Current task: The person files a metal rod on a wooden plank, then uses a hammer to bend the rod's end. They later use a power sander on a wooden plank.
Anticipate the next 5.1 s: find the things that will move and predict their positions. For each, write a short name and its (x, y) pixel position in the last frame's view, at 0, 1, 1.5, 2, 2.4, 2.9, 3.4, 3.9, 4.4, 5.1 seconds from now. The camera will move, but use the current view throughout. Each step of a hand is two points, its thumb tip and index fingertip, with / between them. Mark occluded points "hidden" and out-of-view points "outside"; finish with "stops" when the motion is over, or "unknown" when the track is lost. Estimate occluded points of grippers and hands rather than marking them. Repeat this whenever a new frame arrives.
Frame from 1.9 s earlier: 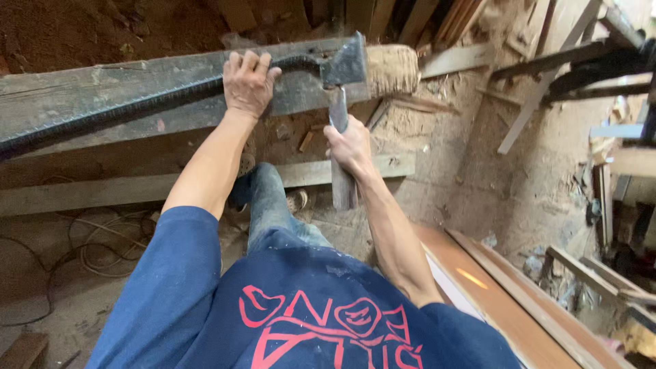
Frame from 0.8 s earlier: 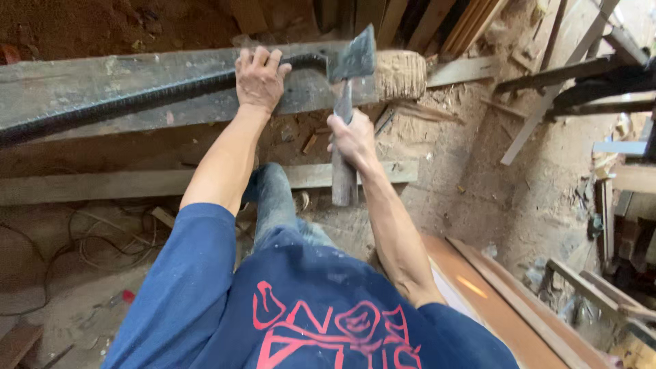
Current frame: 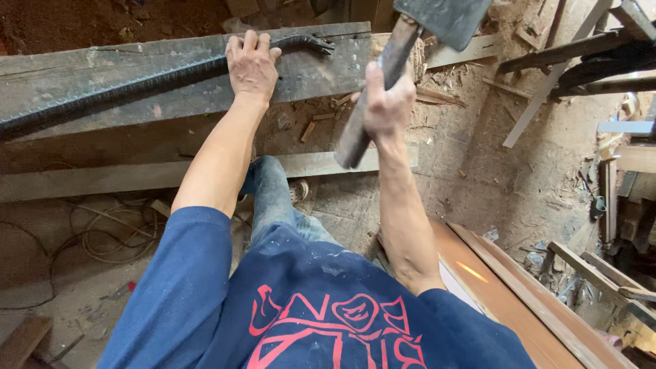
black rebar crowbar: (154, 84) (151, 85) (147, 80) (139, 85) (137, 90) (143, 87) (139, 99) (138, 82) (142, 88) (153, 92)
hatchet hammer with wooden handle: (395, 62) (375, 65) (384, 53) (390, 41) (368, 68) (370, 70) (352, 123) (341, 141) (337, 143) (351, 93)
right hand: (366, 72)/(369, 68) (354, 76)/(358, 71) (354, 74)/(357, 69) (361, 59)/(366, 54) (352, 74)/(355, 73) (350, 80)/(350, 82) (338, 127)/(339, 131) (329, 150)/(330, 155) (325, 152)/(328, 154) (337, 93)/(348, 89)

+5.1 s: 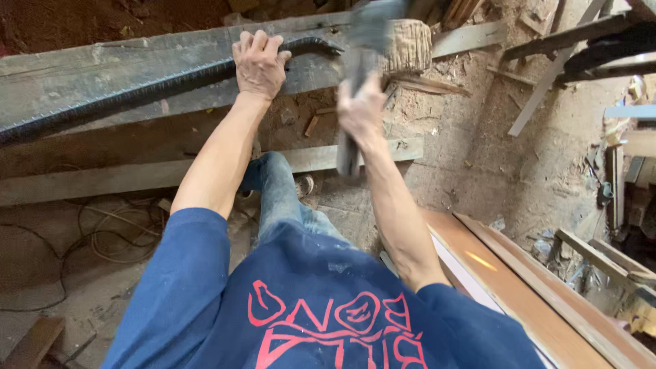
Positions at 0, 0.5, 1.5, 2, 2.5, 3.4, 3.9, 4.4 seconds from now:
black rebar crowbar: (159, 87) (158, 89) (151, 89) (151, 91) (153, 91) (166, 91) (175, 84) (146, 96)
hatchet hammer with wooden handle: (359, 82) (357, 83) (345, 83) (343, 84) (344, 88) (339, 157) (330, 149) (322, 135)
left hand: (288, 53)/(279, 40) (288, 57)/(281, 43) (287, 55)/(280, 42) (287, 54)/(280, 41) (287, 59)/(280, 45) (286, 55)/(279, 39) (286, 62)/(282, 32) (208, 86)/(194, 65)
right hand: (345, 82)/(356, 78) (345, 82)/(358, 72) (345, 85)/(351, 85) (347, 87)/(350, 89) (349, 91)/(352, 93) (345, 150)/(342, 153) (343, 130)/(338, 132) (321, 134)/(311, 137)

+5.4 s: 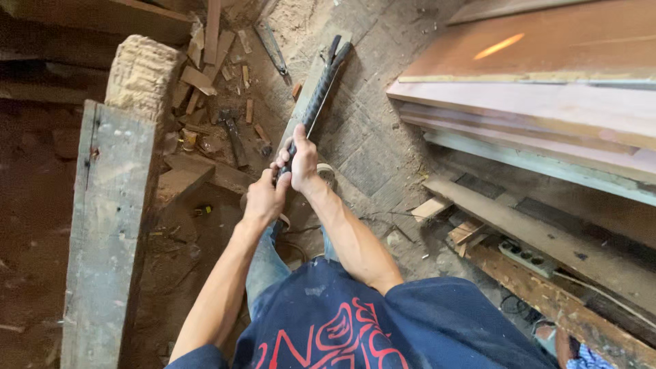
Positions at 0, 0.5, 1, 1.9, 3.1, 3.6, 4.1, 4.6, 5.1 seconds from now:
black rebar crowbar: (295, 141) (305, 173) (318, 153) (303, 141) (289, 152) (300, 144) (308, 166) (337, 226) (345, 291)
left hand: (284, 179)/(274, 178) (297, 207)/(291, 221) (324, 194)/(322, 202) (307, 173)/(304, 180) (286, 204)/(276, 204) (296, 212)/(285, 212) (313, 203)/(309, 205) (334, 265)/(328, 268) (317, 315)/(311, 304)
right hand: (303, 128)/(290, 148) (314, 145)/(311, 153) (314, 138)/(314, 142) (304, 127)/(301, 129) (254, 229)/(272, 222) (273, 231)/(282, 227) (292, 250)/(295, 248) (309, 318)/(313, 318) (288, 352)/(284, 358)

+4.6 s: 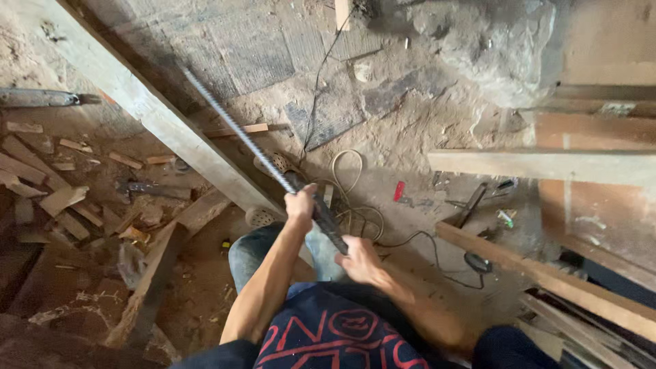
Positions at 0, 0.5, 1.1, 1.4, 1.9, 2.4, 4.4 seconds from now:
black rebar crowbar: (261, 159) (353, 185) (412, 157) (382, 132) (365, 110) (380, 112) (431, 124)
left hand: (311, 185)/(311, 194) (360, 227)/(348, 224) (366, 191)/(362, 185) (308, 172)/(303, 171) (278, 180)/(275, 180) (275, 176)/(271, 177) (420, 187)/(413, 149)
right hand: (337, 256)/(343, 250) (359, 294)/(364, 297) (357, 202)/(354, 211) (321, 145)/(317, 149) (299, 111)/(294, 114) (311, 125)/(308, 127) (401, 251)/(401, 247)

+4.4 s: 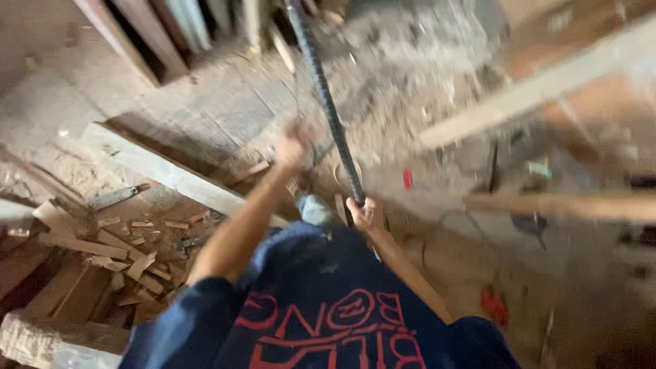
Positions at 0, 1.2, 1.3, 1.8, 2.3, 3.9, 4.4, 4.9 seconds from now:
black rebar crowbar: (328, 105) (329, 164) (321, 157) (282, 118) (246, 123) hidden (109, 131) (109, 131)
left hand: (316, 143)/(307, 123) (271, 78)/(281, 84) (248, 83)/(258, 86) (199, 195)/(214, 193) (191, 283)/(199, 279) (173, 200)/(179, 200) (188, 184)/(193, 185) (181, 221)/(186, 221)
right hand: (352, 206)/(355, 205) (364, 253)/(373, 258) (361, 247)/(370, 253) (330, 172)/(342, 175) (295, 134)/(304, 132) unknown

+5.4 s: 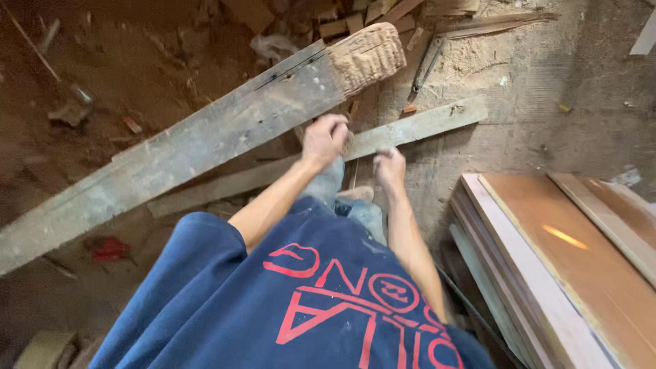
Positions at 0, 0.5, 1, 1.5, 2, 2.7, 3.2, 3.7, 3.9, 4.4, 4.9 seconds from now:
long metal pincers: (424, 68) (424, 68) (424, 68) (424, 68) (466, 83) (476, 118) (473, 113) stops
left hand: (342, 128)/(342, 123) (322, 112)/(319, 110) (433, 115)/(428, 113) (428, 84)/(422, 65) (447, 92)/(459, 88) (463, 121)/(480, 110) (465, 110)/(480, 110) (474, 110)/(482, 110) stops
right hand: (378, 163)/(376, 152) (388, 172)/(386, 165) (443, 158)/(440, 150) (458, 117)/(456, 112) (483, 87)/(494, 87) (481, 120)/(490, 116) (471, 123)/(496, 114) (471, 120)/(499, 112) stops

